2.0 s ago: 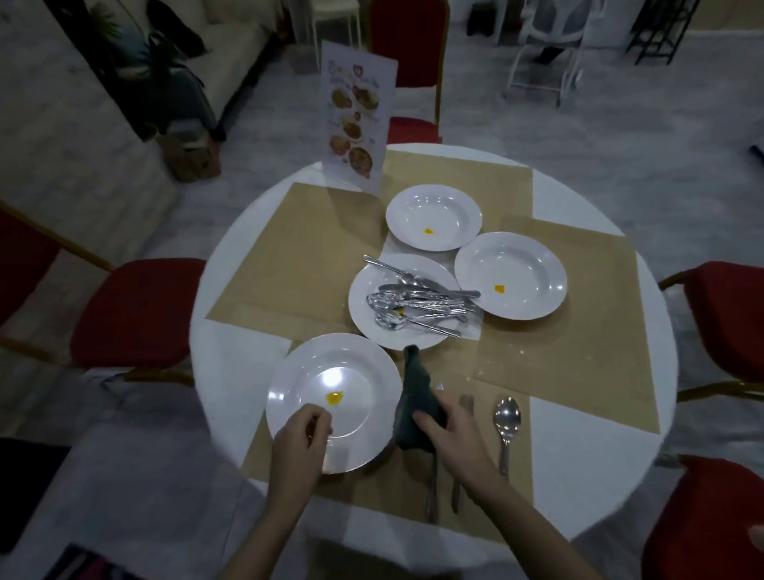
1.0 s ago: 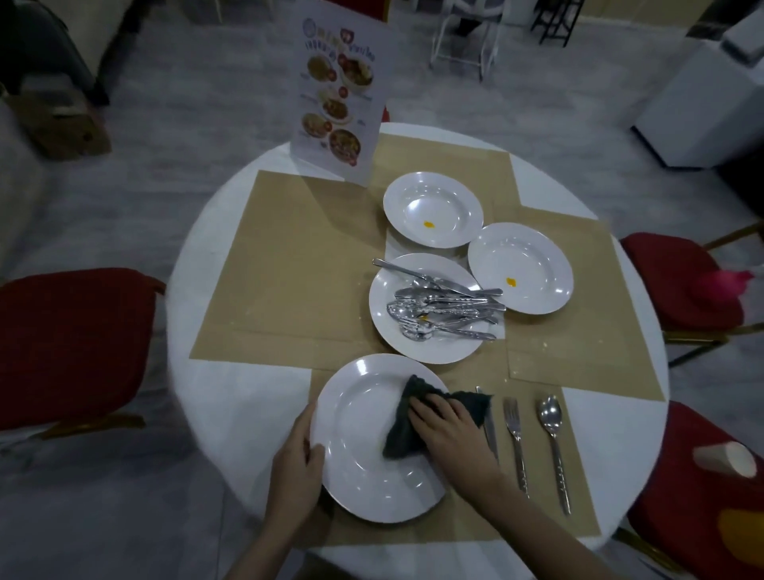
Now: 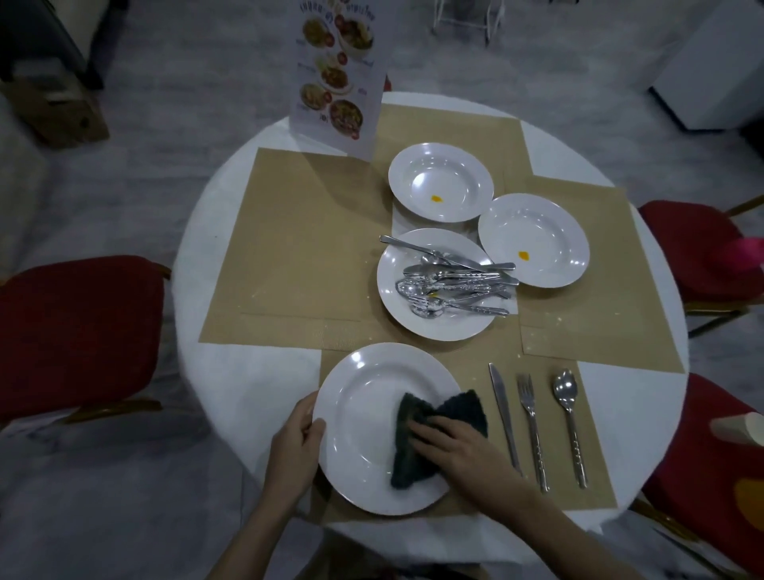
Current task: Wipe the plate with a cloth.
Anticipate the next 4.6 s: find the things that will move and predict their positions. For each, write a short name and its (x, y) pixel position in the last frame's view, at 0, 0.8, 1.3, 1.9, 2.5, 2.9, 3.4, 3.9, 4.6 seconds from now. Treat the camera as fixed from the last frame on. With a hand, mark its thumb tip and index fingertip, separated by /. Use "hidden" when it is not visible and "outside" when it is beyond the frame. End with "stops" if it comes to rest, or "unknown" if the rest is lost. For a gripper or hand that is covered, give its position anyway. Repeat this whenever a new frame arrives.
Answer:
dark green cloth: (432, 435) (429, 419) (466, 419) (459, 410) (464, 418) (425, 447) (390, 436) (364, 413) (369, 414)
white plate: (390, 428) (416, 432) (410, 428) (415, 429) (404, 429) (400, 439) (406, 439) (415, 435) (411, 429)
left hand: (323, 415)/(327, 392) (349, 425)/(350, 405) (343, 421)/(348, 401) (360, 431)/(359, 421) (346, 429)/(343, 424) (337, 426)/(335, 420) (341, 429)/(339, 419) (348, 423)/(348, 415) (350, 428)/(347, 417)
right hand: (438, 485)/(412, 451) (411, 471)/(402, 428) (466, 470)/(452, 426) (457, 448)/(443, 409) (467, 452)/(450, 430) (428, 463)/(407, 453) (387, 478)/(364, 442) (359, 450)/(351, 404) (362, 447)/(358, 412)

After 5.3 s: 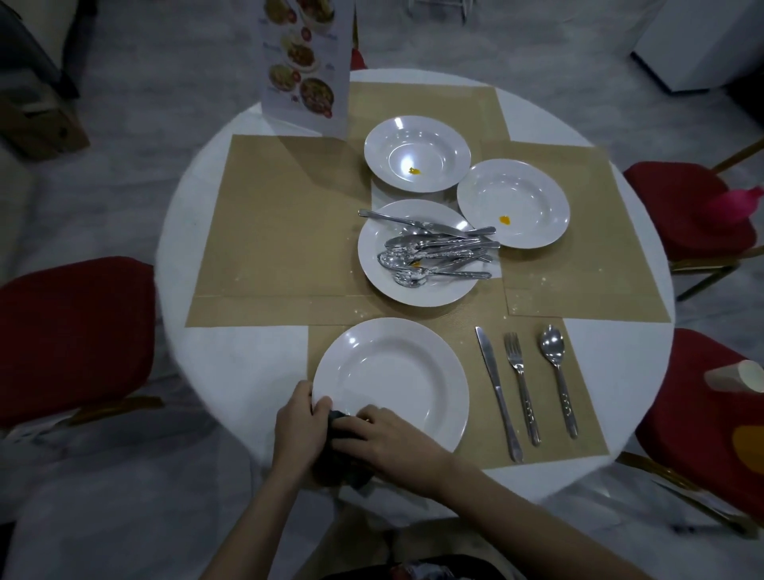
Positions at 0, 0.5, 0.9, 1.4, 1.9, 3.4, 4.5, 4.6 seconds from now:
dark green cloth: (343, 453) (383, 360) (407, 410) (408, 399) (355, 414) (398, 434) (372, 409) (402, 415)
left hand: (326, 394)/(323, 398) (326, 396)/(324, 404) (323, 393)/(320, 402) (311, 393)/(307, 404) (316, 390)/(310, 402) (337, 417)/(345, 414) (337, 416)/(342, 407) (336, 419)/(342, 415)
right hand: (357, 447)/(330, 436) (399, 385)/(385, 361) (416, 432)/(397, 405) (420, 433)/(406, 410) (359, 435)/(342, 410) (405, 457)/(384, 438) (378, 429)/(358, 411) (414, 434)/(392, 417)

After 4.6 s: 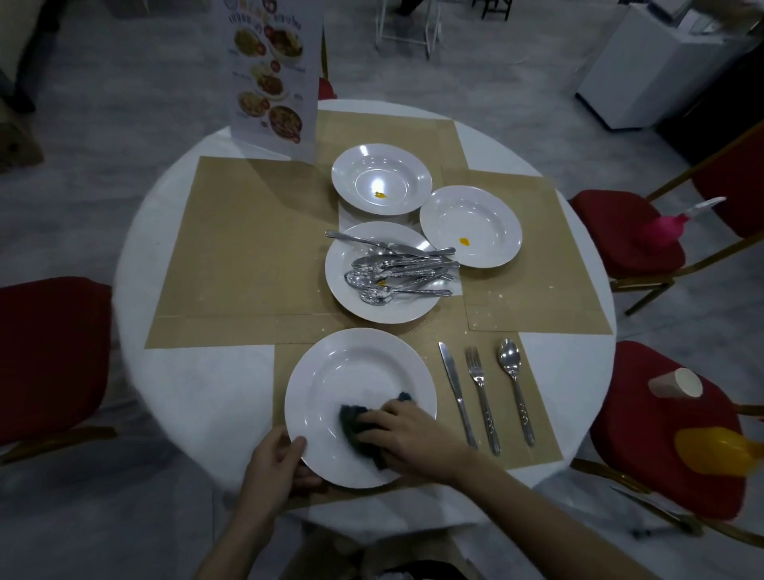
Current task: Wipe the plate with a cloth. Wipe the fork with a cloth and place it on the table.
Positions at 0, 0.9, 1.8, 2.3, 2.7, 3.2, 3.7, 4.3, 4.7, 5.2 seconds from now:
dark green cloth: (368, 431) (368, 421) (423, 420) (552, 420) (581, 393) (559, 335) (576, 306) (553, 262) (547, 244) (524, 242)
left hand: (302, 438)/(308, 433) (312, 433)/(318, 432) (303, 442)/(303, 446) (464, 409)/(475, 420) (501, 373)/(510, 380) (529, 341)/(541, 343) (536, 326)/(543, 333) (519, 285)/(524, 288) (534, 284)/(537, 288) (464, 280)/(471, 283)
right hand: (380, 449)/(359, 433) (367, 435)/(355, 408) (419, 406)/(402, 395) (558, 385)/(530, 390) (587, 342)/(561, 353) (559, 304)/(544, 317) (576, 289)/(558, 291) (552, 251)/(538, 250) (537, 235)/(528, 239) (514, 232)/(507, 237)

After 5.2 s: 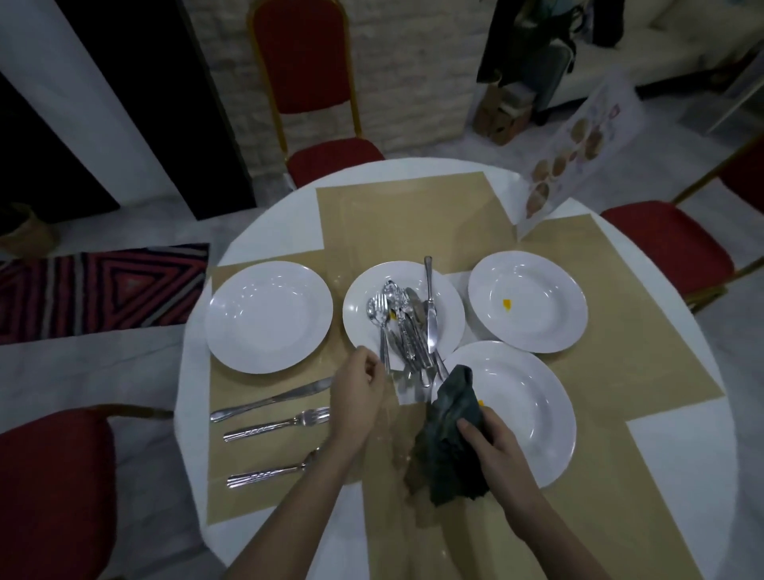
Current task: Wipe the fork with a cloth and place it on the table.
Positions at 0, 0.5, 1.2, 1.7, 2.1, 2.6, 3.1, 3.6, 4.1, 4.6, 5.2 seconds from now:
dark green cloth: (451, 439) (449, 417) (499, 426) (563, 433) (560, 459) (533, 439) (544, 483) (542, 479) (559, 524) (566, 562) (577, 559)
silver fork: (383, 335) (384, 321) (512, 476) (620, 508) (598, 530) (569, 516) (569, 518) (570, 520) (570, 522) (542, 496) (547, 511)
left hand: (379, 361)/(379, 371) (379, 340)/(374, 351) (504, 444)/(519, 437) (596, 501)/(611, 528) (582, 521)/(585, 547) (547, 515)/(545, 543) (548, 521)/(570, 507) (548, 525)/(568, 513) (530, 470)/(540, 484) (521, 461)/(525, 486) (535, 510)/(549, 537)
right hand: (459, 419)/(450, 410) (464, 407)/(453, 397) (520, 411)/(493, 409) (566, 412)/(558, 424) (559, 443)/(548, 456) (536, 415)/(527, 425) (556, 464)/(526, 460) (540, 468)/(519, 467) (561, 517)/(531, 496) (558, 548)/(548, 541) (563, 544)/(559, 544)

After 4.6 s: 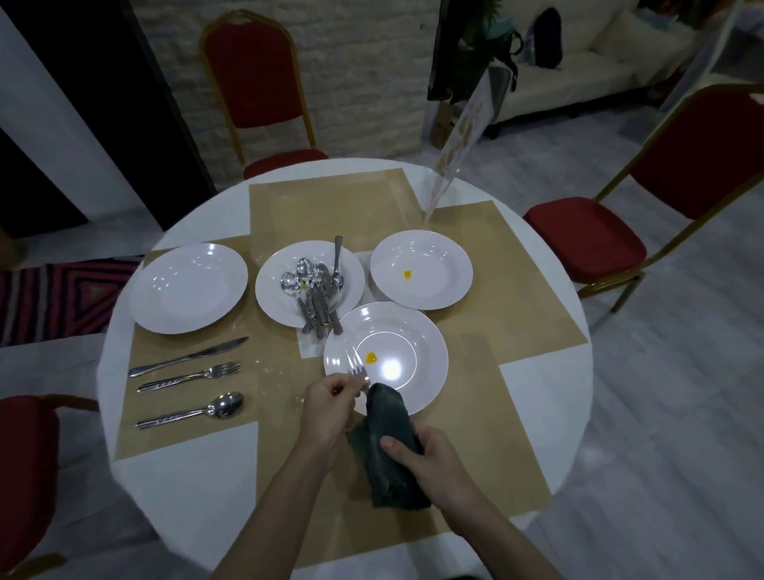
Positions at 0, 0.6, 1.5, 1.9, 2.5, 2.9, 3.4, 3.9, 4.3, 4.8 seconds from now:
dark green cloth: (389, 446) (402, 446) (367, 438) (388, 413) (434, 374) (392, 404) (406, 418) (434, 476) (519, 445) (529, 427)
silver fork: (368, 392) (373, 404) (354, 394) (328, 397) (380, 435) (372, 419) (362, 400) (357, 373) (459, 460) (458, 453)
left hand: (364, 373)/(367, 394) (374, 413)/(378, 429) (350, 400)/(363, 405) (325, 379)/(332, 399) (373, 438)/(374, 460) (381, 416)/(396, 409) (362, 396)/(375, 404) (357, 361)/(367, 371) (464, 443)/(465, 457) (464, 449)/(463, 450)
right hand: (382, 435)/(378, 433) (392, 436)/(390, 437) (362, 420)/(358, 430) (388, 392)/(382, 398) (438, 348)/(434, 359) (391, 385)/(378, 390) (409, 395)/(397, 405) (421, 456)/(417, 450) (530, 424)/(516, 423) (537, 406)/(524, 399)

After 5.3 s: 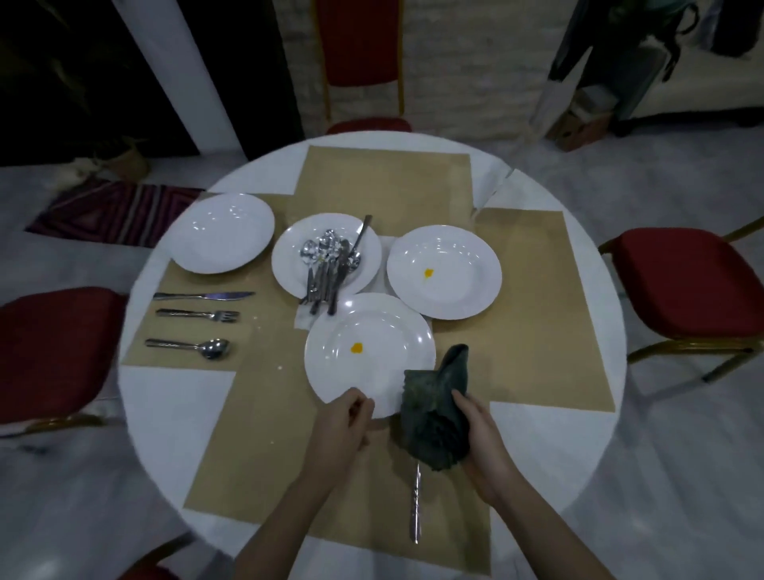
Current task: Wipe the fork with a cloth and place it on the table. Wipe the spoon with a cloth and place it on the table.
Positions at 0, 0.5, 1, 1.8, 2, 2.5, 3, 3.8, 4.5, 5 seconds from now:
dark green cloth: (434, 410) (356, 353) (337, 332) (355, 343) (355, 349) (350, 351) (343, 345) (334, 345) (386, 375) (405, 428)
silver spoon: hidden hidden hidden hidden hidden hidden (300, 259) (278, 267) (348, 392) (375, 488)
left hand: (369, 400)/(364, 419) (317, 291)/(313, 297) (317, 280)/(316, 280) (325, 300)/(329, 286) (322, 306)/(319, 303) (315, 295)/(304, 298) (308, 278)/(303, 274) (273, 288)/(270, 299) (345, 413)/(326, 444) (383, 467)/(384, 491)
right hand: (448, 390)/(434, 388) (371, 333)/(363, 333) (354, 320)/(344, 319) (371, 329)/(362, 327) (371, 335)/(362, 332) (365, 336)/(359, 334) (358, 329)/(352, 327) (350, 330)/(345, 327) (406, 364)/(397, 352) (407, 417)/(404, 412)

